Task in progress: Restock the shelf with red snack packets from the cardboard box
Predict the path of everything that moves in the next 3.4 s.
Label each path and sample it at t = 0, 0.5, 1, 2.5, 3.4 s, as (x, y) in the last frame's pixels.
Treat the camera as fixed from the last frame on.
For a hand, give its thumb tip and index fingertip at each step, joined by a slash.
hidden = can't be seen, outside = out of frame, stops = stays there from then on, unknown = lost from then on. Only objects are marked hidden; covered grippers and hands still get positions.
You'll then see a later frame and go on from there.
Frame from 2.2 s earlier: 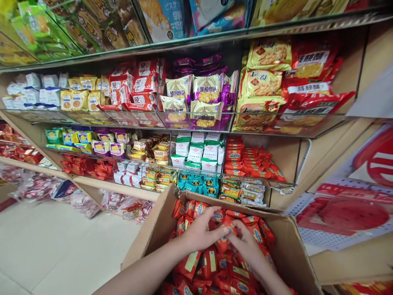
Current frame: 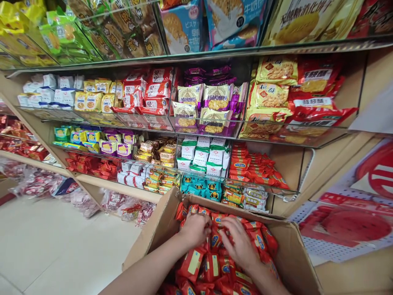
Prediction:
red snack packet: hidden (225, 231) (222, 228) (256, 171) hidden
left hand: (209, 230)/(211, 229) (224, 217)/(222, 220) (214, 212)/(215, 221) (220, 248)/(221, 244) (224, 218)/(217, 220)
right hand: (223, 233)/(219, 223) (229, 224)/(227, 220) (232, 224)/(226, 227) (249, 170)/(252, 165) (227, 228)/(227, 224)

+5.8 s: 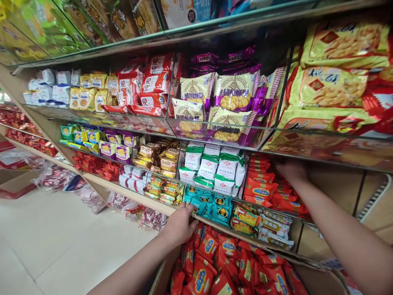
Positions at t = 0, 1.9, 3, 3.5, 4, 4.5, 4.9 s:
right hand: (274, 158)/(276, 154) (278, 154)/(279, 148) (272, 211)/(266, 200) unknown

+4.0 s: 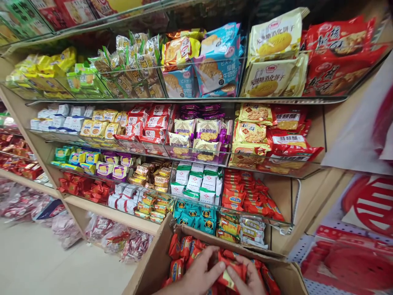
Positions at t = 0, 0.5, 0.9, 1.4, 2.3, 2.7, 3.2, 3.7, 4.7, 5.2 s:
red snack packet: (230, 273) (226, 266) (232, 269) (221, 267) (250, 177) (249, 179) hidden hidden hidden hidden
red snack packet: hidden hidden hidden hidden hidden hidden hidden hidden (219, 270) (259, 194)
left hand: (223, 265)/(223, 255) (216, 245)/(223, 253) (220, 247)/(224, 257) (214, 245)/(228, 243) outside (220, 294)/(223, 288) outside outside (225, 279)/(219, 262) (204, 247)/(208, 240)
right hand: (231, 269)/(235, 260) (239, 250)/(228, 255) (246, 261)/(236, 263) (240, 267)/(238, 256) (251, 178)/(250, 173) (247, 179)/(252, 173) (258, 182)/(258, 177) outside (228, 267)/(228, 262) (268, 195)/(276, 196)

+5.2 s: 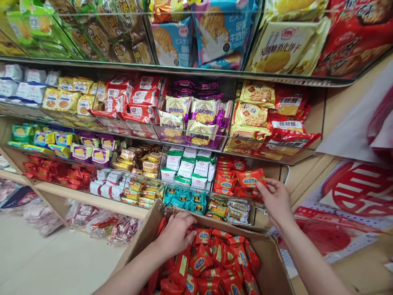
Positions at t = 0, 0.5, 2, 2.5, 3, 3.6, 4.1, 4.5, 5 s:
red snack packet: (251, 179) (239, 168) (243, 169) stops
red snack packet: hidden hidden (219, 230) (215, 245) (214, 245) (218, 255) (218, 248) (257, 194) hidden
left hand: (194, 230)/(197, 223) (186, 229)/(188, 226) (225, 238)/(219, 229) (211, 229)/(211, 242) (219, 244)/(214, 242) (217, 246)/(209, 236) (213, 242)/(204, 243) (181, 200)/(181, 193) (172, 206)/(173, 201)
right hand: (258, 180)/(265, 181) (242, 171)/(243, 170) (225, 240)/(226, 233) (229, 245)/(222, 242) (227, 249)/(225, 246) (228, 247)/(227, 251) (224, 250)/(227, 242) (256, 201)/(262, 194) (242, 169)/(245, 168)

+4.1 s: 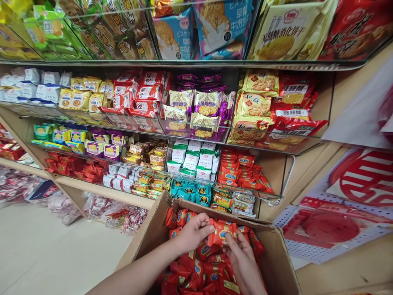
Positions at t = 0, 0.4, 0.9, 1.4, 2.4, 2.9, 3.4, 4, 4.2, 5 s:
red snack packet: (222, 234) (259, 184) hidden hidden hidden hidden hidden hidden hidden hidden
red snack packet: hidden hidden hidden hidden hidden hidden hidden (233, 236) (236, 239) (223, 240)
left hand: (216, 227)/(209, 229) (186, 189)/(186, 183) (178, 196)/(178, 191) (179, 197)/(182, 196) (179, 197)/(179, 200) (180, 197)/(180, 200) (180, 197)/(181, 193) (223, 240)/(231, 227) (232, 247)/(234, 226) (226, 244)/(221, 231)
right hand: (227, 235)/(230, 229) (258, 189)/(265, 184) (246, 162)/(248, 160) (247, 166)/(248, 157) (257, 171)/(256, 163) unknown

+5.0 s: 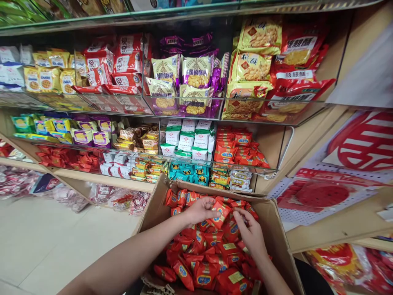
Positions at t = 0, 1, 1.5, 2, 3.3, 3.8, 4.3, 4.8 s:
left hand: (222, 216)/(217, 206) (222, 209)/(217, 206) (219, 203)/(216, 211) (218, 203)/(214, 211) (179, 174)/(178, 182) stops
right hand: (234, 215)/(234, 210) (223, 223)/(223, 215) (233, 215)/(229, 216) (234, 215)/(232, 221) (257, 137)/(253, 139) (250, 131)/(249, 128) (251, 138)/(250, 138) (246, 136)/(248, 134)

